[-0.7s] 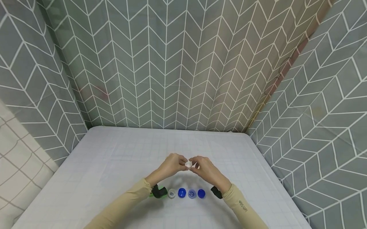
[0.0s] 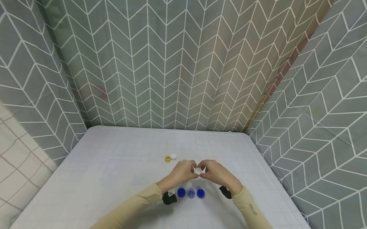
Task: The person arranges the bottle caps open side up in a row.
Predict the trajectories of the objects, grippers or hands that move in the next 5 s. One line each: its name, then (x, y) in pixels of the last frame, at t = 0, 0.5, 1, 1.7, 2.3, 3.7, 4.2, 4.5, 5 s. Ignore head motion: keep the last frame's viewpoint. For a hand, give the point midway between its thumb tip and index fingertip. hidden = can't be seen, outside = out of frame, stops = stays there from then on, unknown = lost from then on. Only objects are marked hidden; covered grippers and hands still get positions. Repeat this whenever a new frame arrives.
translucent white bottle cap: (198, 171) (206, 180) (211, 191) (210, 193) stops
left hand: (197, 175) (205, 185) (208, 197) (209, 198) (204, 189) (166, 160) stops
right hand: (198, 174) (207, 184) (212, 195) (210, 196) (200, 185) (172, 160) (167, 158) (167, 158) (166, 161)

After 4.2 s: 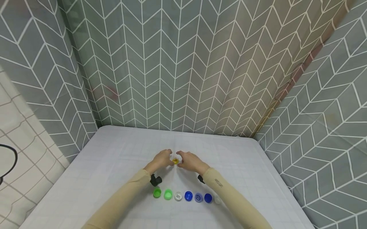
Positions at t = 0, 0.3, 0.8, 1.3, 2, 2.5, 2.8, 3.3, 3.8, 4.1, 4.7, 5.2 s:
yellow bottle cap: (176, 162) (176, 162) (175, 161) (176, 162) (178, 163) (184, 164) (190, 165) (194, 169) (194, 169) (195, 167) (195, 168) (201, 169)
left hand: (171, 161) (172, 161) (173, 163) (173, 164) (176, 166) (182, 167) (187, 167) (191, 171) (191, 172) (193, 170) (194, 170) (199, 173)
right hand: (176, 161) (175, 161) (174, 163) (174, 164) (177, 166) (183, 167) (188, 167) (192, 172) (194, 171) (195, 169) (195, 171) (200, 172)

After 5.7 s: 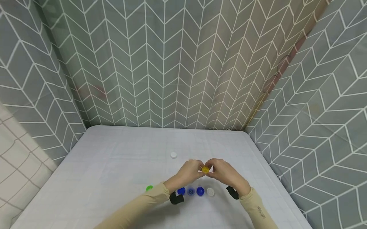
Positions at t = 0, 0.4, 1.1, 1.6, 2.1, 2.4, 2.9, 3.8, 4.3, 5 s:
yellow bottle cap: (205, 169) (215, 176) (220, 189) (220, 191) stops
left hand: (204, 174) (213, 181) (217, 194) (216, 195) (218, 194) (208, 187) (192, 176) (173, 162) (168, 159) (170, 158)
right hand: (205, 173) (215, 181) (221, 193) (220, 195) (215, 190) (206, 181) (192, 172) (179, 160) (175, 155) (173, 158)

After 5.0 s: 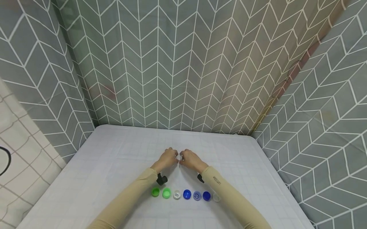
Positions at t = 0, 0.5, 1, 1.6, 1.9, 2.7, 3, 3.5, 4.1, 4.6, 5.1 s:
white bottle cap: (179, 157) (179, 159) (181, 159) (186, 161) (189, 163) (191, 166) (192, 167) (192, 166) (193, 169) (194, 169) (203, 170)
left hand: (176, 160) (177, 162) (178, 162) (184, 164) (187, 166) (190, 170) (190, 170) (190, 169) (190, 172) (191, 172) (201, 172)
right hand: (179, 160) (180, 161) (181, 162) (186, 163) (188, 165) (191, 168) (191, 170) (191, 169) (193, 172) (194, 170) (203, 173)

